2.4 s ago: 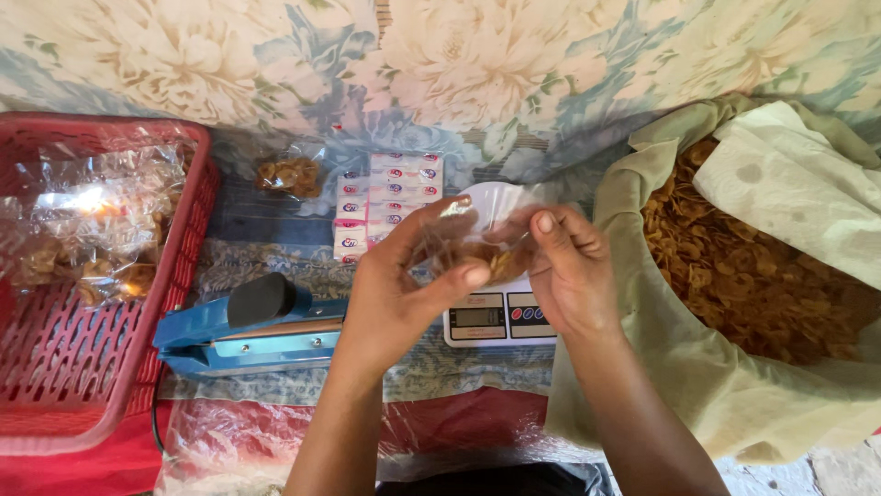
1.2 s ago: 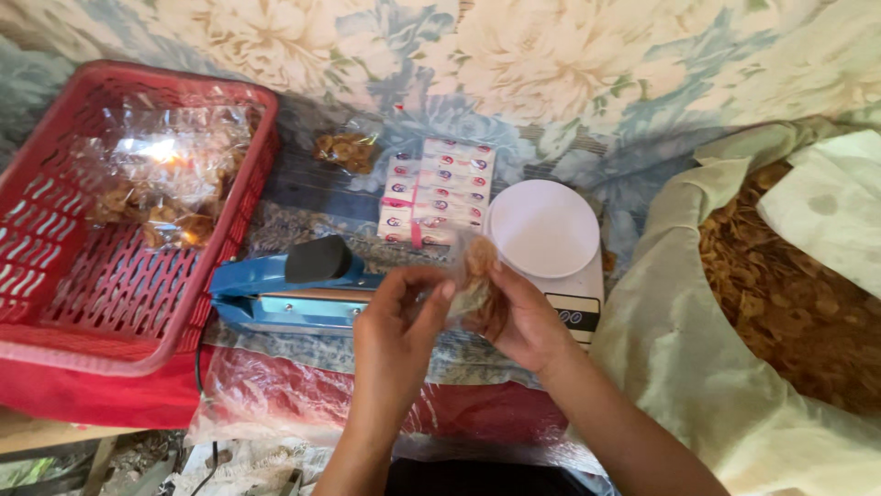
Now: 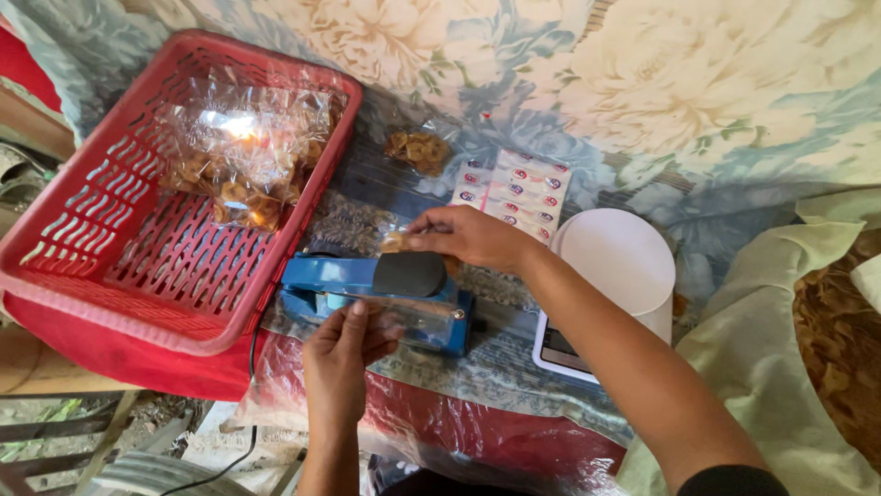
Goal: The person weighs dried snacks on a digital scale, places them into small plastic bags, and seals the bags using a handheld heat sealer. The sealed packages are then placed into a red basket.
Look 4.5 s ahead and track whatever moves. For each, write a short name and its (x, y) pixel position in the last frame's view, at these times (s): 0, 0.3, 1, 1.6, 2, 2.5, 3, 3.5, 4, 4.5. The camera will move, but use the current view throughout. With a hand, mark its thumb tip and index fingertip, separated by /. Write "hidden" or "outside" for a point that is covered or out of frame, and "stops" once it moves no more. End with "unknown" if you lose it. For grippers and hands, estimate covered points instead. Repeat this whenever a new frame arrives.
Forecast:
clear plastic bag of dried snacks: (406, 262) (394, 264) (385, 276) (377, 273) (379, 274) (379, 271) (395, 270) (386, 272) stops
left hand: (355, 305)/(378, 308) (350, 309)/(370, 308) (339, 304)/(361, 310) (324, 303)/(345, 311) (327, 306)/(348, 308) (322, 301)/(343, 319) (369, 305)/(385, 313) (375, 326)/(392, 328) (344, 309)/(367, 315) (341, 305)/(362, 314)
right hand: (419, 241)/(410, 240) (420, 244)/(414, 238) (433, 328)/(423, 312) (420, 342)/(412, 328) (428, 332)/(436, 295) (422, 331)/(413, 319) (425, 338)/(410, 324) (412, 333)/(397, 304) (422, 331)/(401, 313) (446, 325)/(446, 300)

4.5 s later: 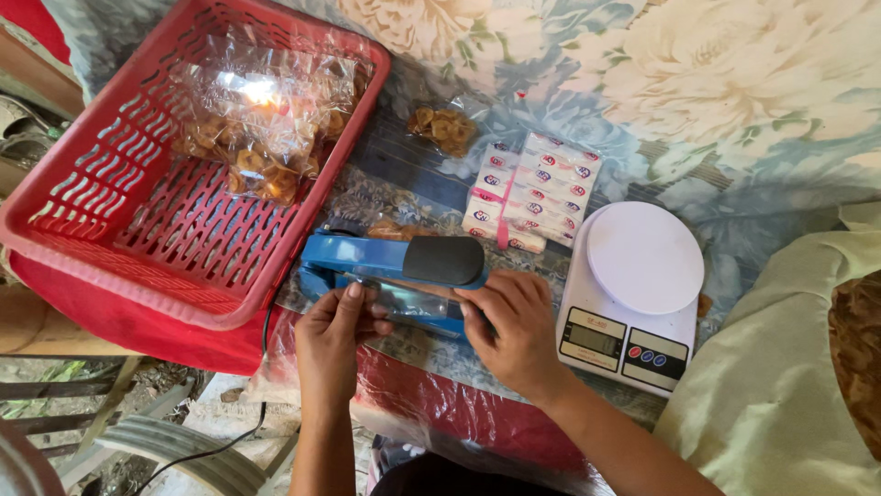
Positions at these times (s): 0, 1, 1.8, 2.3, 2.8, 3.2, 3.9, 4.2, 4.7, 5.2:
left hand: (352, 287)/(372, 297) (341, 289)/(359, 302) (393, 300)/(406, 303) (392, 295)/(406, 299) (381, 290)/(403, 300) (388, 294)/(405, 300) (394, 308)/(411, 304) (394, 307)/(408, 310) (356, 293)/(376, 302) (345, 289)/(362, 293)
right hand: (461, 312)/(462, 287) (435, 329)/(435, 322) (446, 331)/(444, 319) (440, 323)/(453, 297) (444, 325)/(437, 316) (446, 324)/(436, 317) (435, 327)/(436, 298) (421, 327)/(405, 290) (432, 325)/(409, 300) (440, 321)/(430, 313)

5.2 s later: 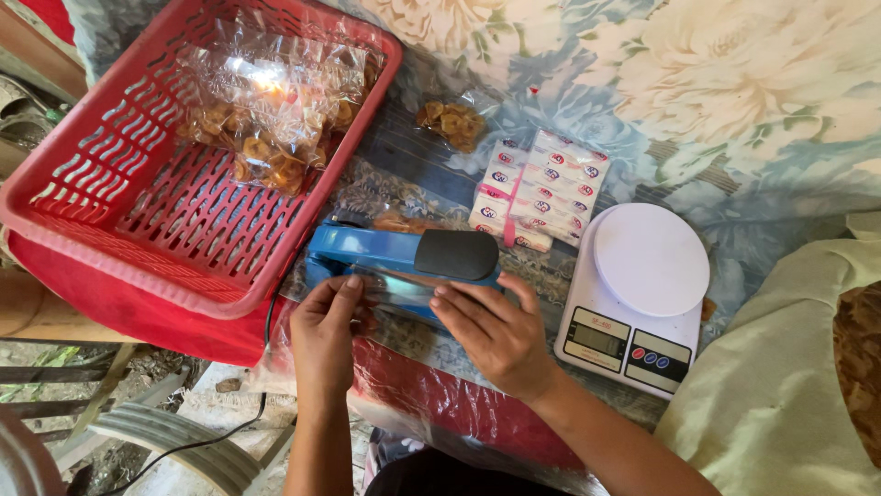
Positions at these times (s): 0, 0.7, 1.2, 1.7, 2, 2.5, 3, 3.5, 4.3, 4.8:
left hand: (351, 279)/(367, 284) (345, 282)/(373, 294) (386, 291)/(403, 294) (385, 289)/(402, 292) (387, 290)/(403, 291) (392, 290)/(406, 293) (386, 285)/(401, 288) (352, 281)/(375, 289) (364, 287)/(379, 291) (383, 292)/(396, 293)
right hand: (445, 315)/(437, 307) (438, 328)/(428, 314) (450, 336)/(437, 320) (454, 331)/(448, 305) (534, 256)/(530, 235) (447, 357)/(454, 337) (448, 323)/(429, 301) (447, 314)/(428, 293) (450, 318)/(432, 303) (450, 323)/(435, 307)

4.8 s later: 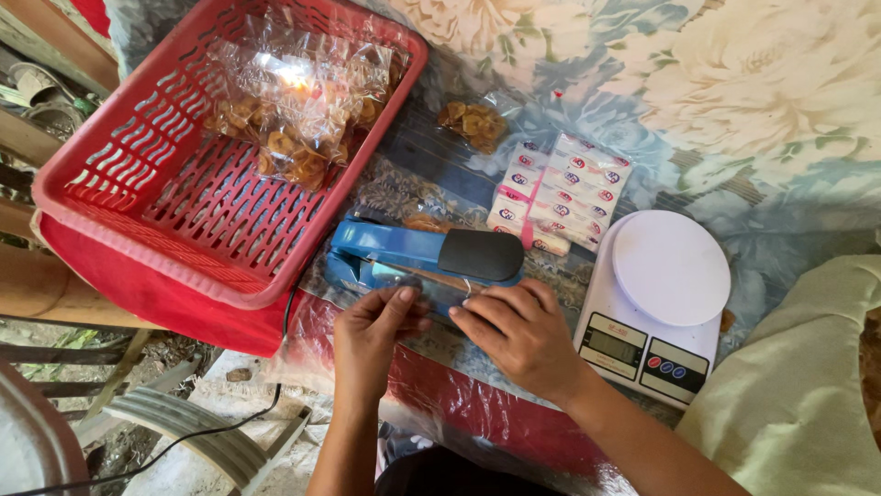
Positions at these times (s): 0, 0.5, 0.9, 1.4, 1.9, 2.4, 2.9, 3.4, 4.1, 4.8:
clear plastic bag of dried snacks: (427, 251) (435, 285) (430, 281) (428, 275) (427, 263) (425, 264) (425, 251) stops
left hand: (403, 292)/(415, 294) (407, 290)/(418, 293) (410, 293)/(421, 292) (406, 293)/(419, 294) (400, 289)/(417, 293) (415, 290)/(428, 300) stops
right hand: (470, 327)/(455, 310) (403, 222)/(395, 185) (407, 247)/(396, 201) (426, 254)/(413, 216) (439, 255)/(420, 224) (435, 250)/(415, 221) (438, 245)/(417, 212) (437, 245)/(417, 212) (439, 247)/(419, 213) (427, 246)/(419, 219)

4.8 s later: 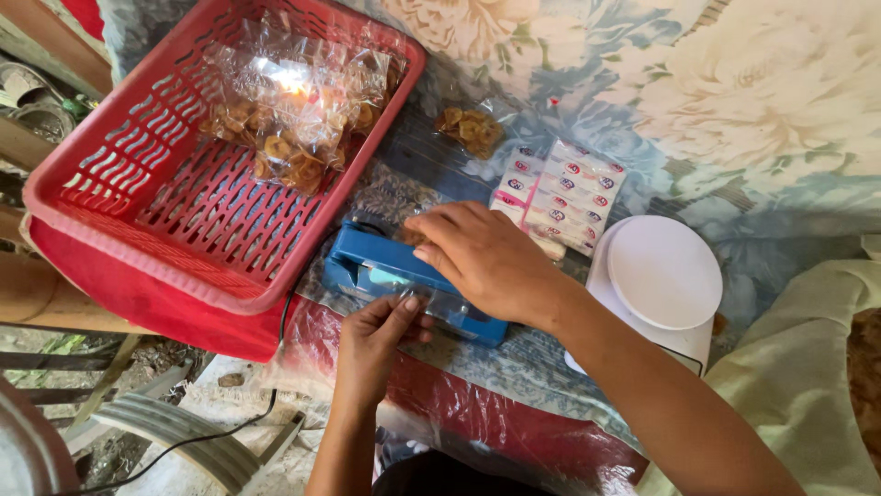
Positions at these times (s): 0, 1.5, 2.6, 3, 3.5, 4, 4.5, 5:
clear plastic bag of dried snacks: (417, 256) (437, 280) (423, 276) (421, 269) stops
left hand: (411, 301)/(425, 304) (413, 303)/(418, 298) (383, 281)/(400, 286) (381, 285)/(397, 291) (372, 286)/(388, 297) (365, 283)/(381, 289) (368, 289)/(384, 295) (410, 303)/(421, 308)
right hand: (422, 255)/(415, 227) (483, 286)/(474, 267) (474, 317)/(475, 303) (461, 317)/(480, 267) (469, 314)/(469, 297) (458, 329)/(451, 313) stops

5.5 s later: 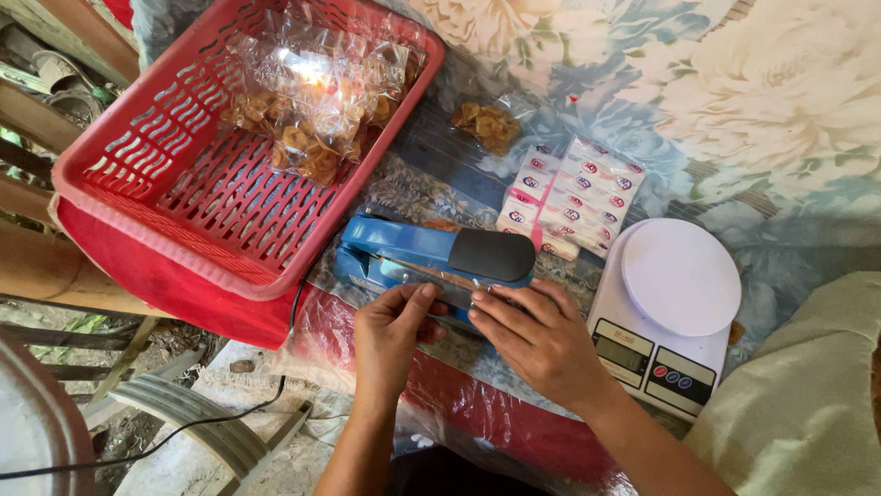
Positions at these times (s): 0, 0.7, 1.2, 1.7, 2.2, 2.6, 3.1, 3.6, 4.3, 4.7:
clear plastic bag of dried snacks: (439, 251) (430, 276) (435, 248) stops
right hand: (490, 336)/(477, 313) (411, 211)/(395, 167) (445, 231)/(426, 196) (474, 247)/(436, 209) (475, 256)/(435, 214) (476, 258)/(434, 210) (475, 258)/(437, 210) (477, 255)/(439, 210) (473, 253)/(439, 212) (461, 233)/(434, 192)

